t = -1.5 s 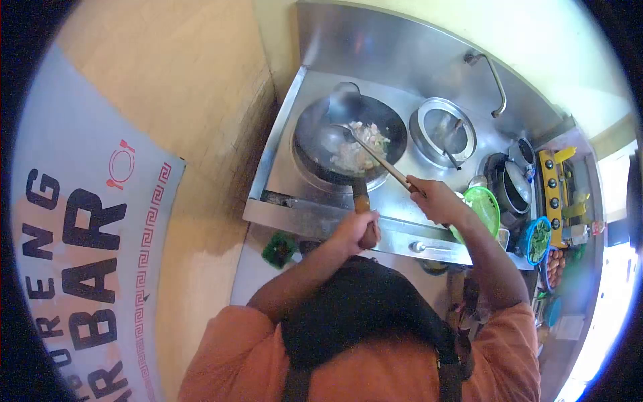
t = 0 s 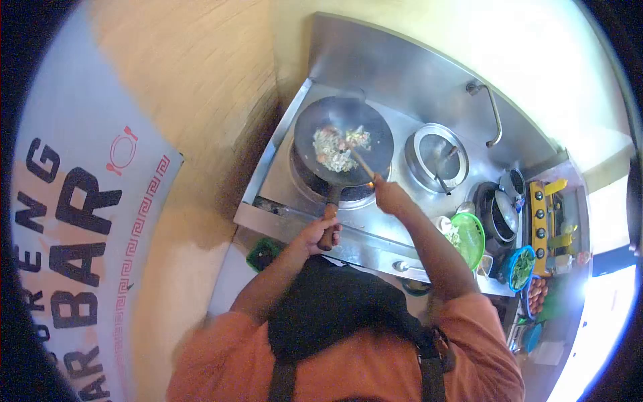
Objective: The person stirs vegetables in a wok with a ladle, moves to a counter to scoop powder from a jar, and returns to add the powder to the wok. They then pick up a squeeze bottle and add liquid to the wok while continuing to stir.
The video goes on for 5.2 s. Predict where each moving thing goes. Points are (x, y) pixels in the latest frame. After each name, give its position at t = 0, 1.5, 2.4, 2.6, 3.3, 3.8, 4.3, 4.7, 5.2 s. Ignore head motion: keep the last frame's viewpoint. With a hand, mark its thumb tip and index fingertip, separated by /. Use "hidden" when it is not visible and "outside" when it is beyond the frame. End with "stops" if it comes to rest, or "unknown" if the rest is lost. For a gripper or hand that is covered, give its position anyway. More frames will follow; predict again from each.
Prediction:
black wok with wooden handle: (344, 141) (344, 153) (342, 152) (343, 149) (344, 143) (349, 154) (347, 146) (346, 152) (343, 142)
long metal ladle: (363, 164) (379, 182) (384, 180) (409, 179) (380, 147) (386, 177) (367, 175) (378, 184) (368, 172)
left hand: (336, 218)/(335, 220) (360, 229)/(356, 233) (359, 227)/(355, 232) (351, 221)/(348, 225) (343, 223)/(340, 225) (362, 229)/(357, 234) (349, 223)/(344, 224) (360, 227)/(356, 234) (339, 216)/(335, 212)
right hand: (380, 188)/(380, 173) (409, 213)/(404, 198) (421, 219)/(416, 198) (450, 206)/(437, 187) (390, 176)/(392, 169) (415, 213)/(411, 197) (384, 207)/(382, 190) (411, 220)/(405, 201) (385, 209)/(385, 189)

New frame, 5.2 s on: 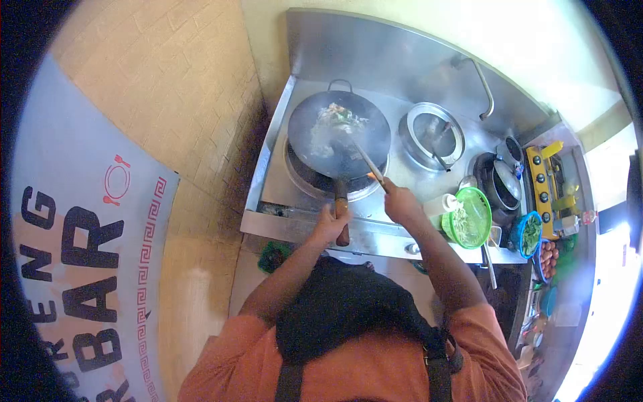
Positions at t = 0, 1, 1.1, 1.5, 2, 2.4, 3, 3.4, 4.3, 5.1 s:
black wok with wooden handle: (339, 135) (338, 133) (340, 142) (354, 157) (345, 140) (341, 135) (336, 141) (335, 136) (334, 142) (333, 141)
long metal ladle: (368, 161) (369, 183) (381, 178) (399, 175) (389, 153) (354, 151) (400, 174) (381, 148) (383, 185) (361, 142)
left hand: (346, 209)/(341, 206) (352, 211)/(355, 216) (367, 218)/(364, 223) (387, 239)/(386, 246) (357, 218)/(354, 221) (342, 216)/(342, 216) (356, 216)/(353, 218) (347, 219)/(343, 220) stops
right hand: (391, 195)/(387, 176) (402, 218)/(392, 201) (415, 210)/(406, 194) (445, 200)/(430, 184) (424, 181)/(416, 166) (382, 177)/(377, 165) (440, 202)/(429, 180) (395, 172)/(393, 165) (432, 222)/(425, 202) (385, 180)/(382, 162)

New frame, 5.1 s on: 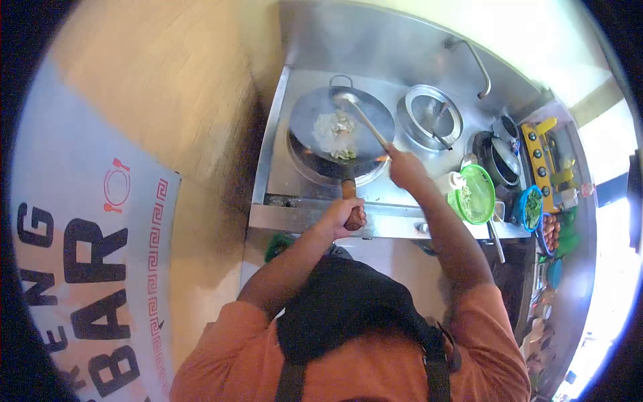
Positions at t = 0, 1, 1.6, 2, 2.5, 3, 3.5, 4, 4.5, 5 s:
black wok with wooden handle: (342, 126) (345, 118) (346, 115) (346, 117) (359, 140) (356, 150) (346, 124) (345, 118) (357, 135) (346, 126)
long metal ladle: (369, 125) (379, 142) (411, 125) (370, 116) (398, 162) (398, 176) (409, 159) (360, 127) (407, 173) (376, 126)
left hand: (363, 198)/(361, 202) (356, 195)/(344, 185) (351, 125)/(381, 134) (361, 188)/(343, 180) (369, 213)/(365, 219) (373, 246)/(371, 255) (357, 202)/(355, 204) (354, 199)/(353, 203) (365, 210)/(363, 216) (356, 199)/(353, 201)
right hand: (396, 160)/(390, 143) (407, 184)/(403, 163) (446, 183)/(442, 156) (392, 149)/(385, 129) (442, 193)/(424, 174) (440, 211)/(425, 190) (455, 189)/(442, 171) (387, 155)/(380, 137) (460, 205)/(444, 185) (396, 152)/(391, 137)

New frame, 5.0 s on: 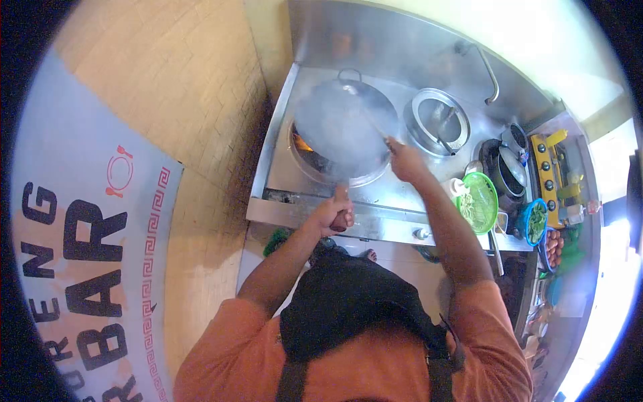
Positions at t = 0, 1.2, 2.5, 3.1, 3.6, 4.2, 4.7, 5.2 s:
black wok with wooden handle: (346, 125) (340, 134) (338, 113) (345, 129) (341, 122) (344, 137) (343, 121) (344, 119)
long metal ladle: (376, 127) (388, 164) (366, 130) (374, 160) (390, 160) (390, 177) (385, 168) (372, 132)
left hand: (350, 199)/(348, 201) (347, 216)/(345, 232) (350, 249)/(351, 251) (361, 205)/(360, 213) (358, 198)/(356, 202) (360, 222)/(358, 230) (359, 201)/(356, 204) (356, 203)/(354, 200)
right hand: (395, 154)/(391, 138) (437, 206)/(424, 182) (399, 172)/(391, 148) (410, 196)/(404, 173) (415, 193)/(408, 172) (437, 225)/(425, 200) (422, 211)/(416, 188) (393, 156)/(389, 135)

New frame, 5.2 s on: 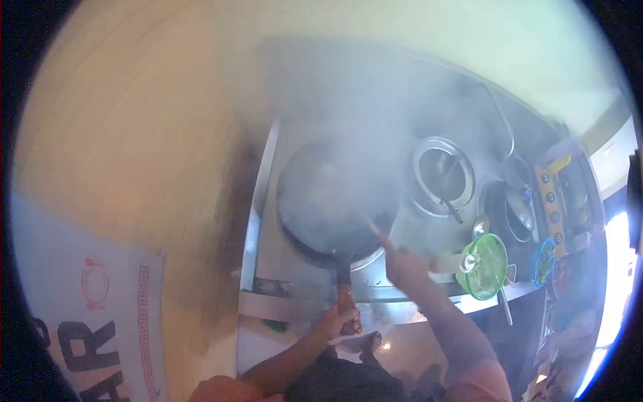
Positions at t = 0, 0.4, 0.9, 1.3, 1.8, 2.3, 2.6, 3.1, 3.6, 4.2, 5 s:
long metal ladle: (372, 225) (367, 220) (391, 275) (370, 258) (364, 276) hidden hidden hidden hidden hidden (358, 244)
clear jar of white powder: hidden hidden hidden hidden (569, 367) (577, 356) (582, 352) (591, 355) (576, 354) (553, 348) outside
white jar lid: hidden hidden hidden hidden (572, 366) (578, 355) (583, 350) (589, 354) hidden hidden hidden
small pink spoon: hidden hidden hidden hidden hidden (546, 345) (546, 345) (546, 345) (546, 345) (531, 352) (455, 373)
left hand: (357, 310)/(355, 305) (357, 300)/(355, 303) (358, 302)/(355, 310) (354, 299)/(351, 305) (351, 344)/(356, 346) (469, 369)/(458, 364) (525, 346)/(520, 339) (561, 346)/(559, 349) (542, 337)/(539, 346) (533, 329)/(536, 331) (397, 370)/(417, 356)
right hand: (397, 254)/(393, 227) (398, 272)/(391, 246) (437, 338)/(431, 314) (407, 315)/(401, 290) (427, 342)/(429, 321) (558, 349)/(561, 354) (555, 350)/(562, 346) (560, 358)/(566, 350) (563, 351)/(570, 345) (551, 347)/(550, 347) (477, 378)/(473, 375)

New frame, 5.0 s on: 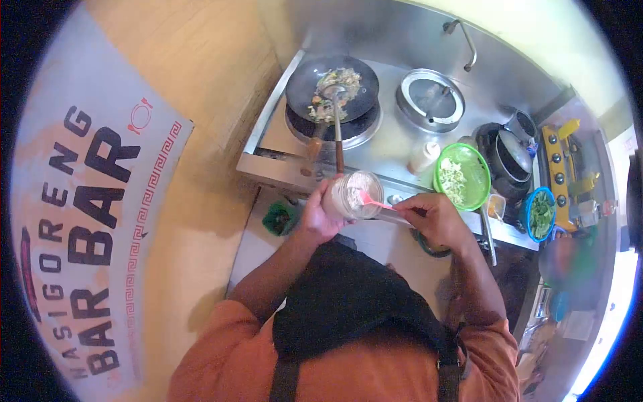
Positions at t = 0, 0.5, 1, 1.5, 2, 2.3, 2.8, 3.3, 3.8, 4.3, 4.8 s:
clear jar of white powder: (353, 196) (320, 125) (293, 85) (281, 65) (251, 75) (257, 70) (274, 67) (277, 69) (274, 66) (264, 66) (266, 99)
small pink spoon: (381, 204) (351, 146) (333, 126) (329, 97) (340, 59) (286, 86) (308, 102) (305, 98) (306, 101) (330, 74) (331, 79)
left hand: (324, 180)/(346, 176) (297, 132)/(321, 129) (288, 105)/(306, 104) (284, 94)/(304, 94) (249, 106)/(269, 103) (263, 99)/(279, 96) (275, 90)/(292, 88) (274, 87)/(291, 85) (272, 85)/(294, 86) (263, 89)/(280, 87) (252, 108)/(269, 104)
right hand: (404, 215)/(399, 208) (371, 153)/(367, 149) (344, 129)/(342, 125) (338, 100)/(337, 100) (350, 66)/(346, 61) (299, 86)/(295, 83) (319, 106)/(318, 103) (316, 102)/(314, 98) (317, 104)/(315, 101) (337, 75)/(336, 74) (337, 96)/(339, 90)

